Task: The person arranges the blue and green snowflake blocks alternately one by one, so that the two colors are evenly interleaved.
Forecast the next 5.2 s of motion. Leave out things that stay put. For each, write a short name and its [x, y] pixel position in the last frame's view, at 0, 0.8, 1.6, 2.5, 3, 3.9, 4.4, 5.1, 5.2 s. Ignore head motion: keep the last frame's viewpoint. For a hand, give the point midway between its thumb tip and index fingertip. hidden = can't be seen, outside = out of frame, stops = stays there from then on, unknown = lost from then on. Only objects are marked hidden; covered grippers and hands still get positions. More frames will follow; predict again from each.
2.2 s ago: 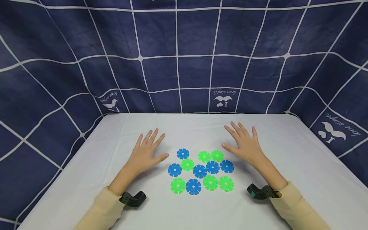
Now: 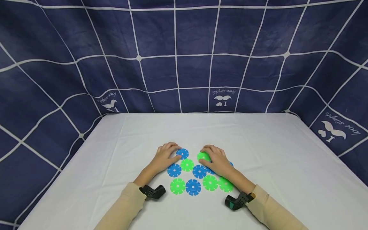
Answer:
blue snowflake block: [182, 154] [181, 152] [171, 149] [153, 148] stops
left hand: [179, 154] [178, 152] [167, 146] [148, 145] [149, 145] [152, 149] stops

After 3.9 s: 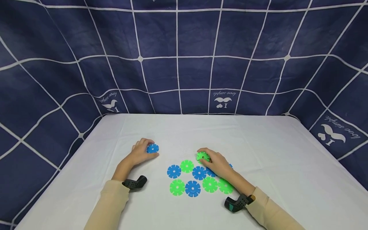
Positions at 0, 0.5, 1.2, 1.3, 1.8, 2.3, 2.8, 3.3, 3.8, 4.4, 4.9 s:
green snowflake block: [203, 157] [203, 157] [203, 156] [204, 156] [196, 149] [177, 145] [168, 145] [168, 148] stops
right hand: [197, 158] [196, 158] [197, 156] [197, 155] [192, 147] [172, 142] [164, 144] [165, 147] [163, 149] stops

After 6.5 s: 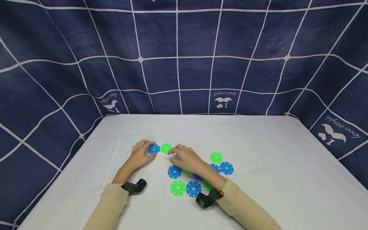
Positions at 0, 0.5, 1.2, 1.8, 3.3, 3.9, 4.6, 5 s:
blue snowflake block: [175, 172] [175, 172] [174, 172] [174, 171] [176, 153] [179, 148] stops
right hand: [166, 159] [169, 170] [170, 172] [170, 173] [171, 150] [177, 146] [175, 147] [175, 150]

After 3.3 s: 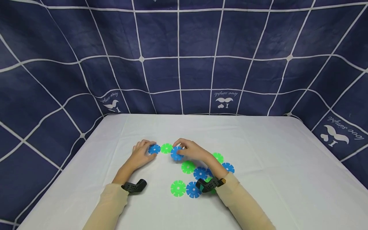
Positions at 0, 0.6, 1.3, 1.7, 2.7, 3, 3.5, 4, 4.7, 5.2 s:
right hand: [172, 151] [177, 146] [176, 147] [175, 150] [176, 151] [176, 150] [176, 151] [176, 150] [180, 160] [183, 168]

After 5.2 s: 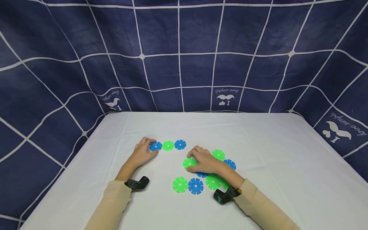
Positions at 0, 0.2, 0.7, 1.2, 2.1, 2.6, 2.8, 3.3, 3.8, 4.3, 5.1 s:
green snowflake block: [190, 164] [189, 163] [189, 162] [190, 153] [194, 145] stops
right hand: [185, 165] [185, 166] [184, 163] [186, 151] [191, 145] [191, 148] [191, 150] [190, 149] [190, 149] [191, 150] [191, 168]

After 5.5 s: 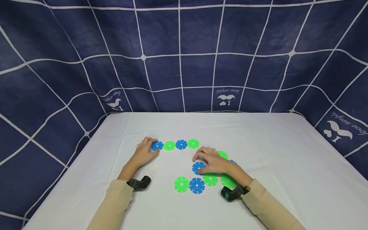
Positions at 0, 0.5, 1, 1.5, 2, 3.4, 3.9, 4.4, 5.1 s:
blue snowflake block: [199, 169] [199, 167] [199, 167] [201, 148] [205, 142] stops
right hand: [193, 170] [194, 171] [192, 168] [195, 147] [201, 142] [205, 145] stops

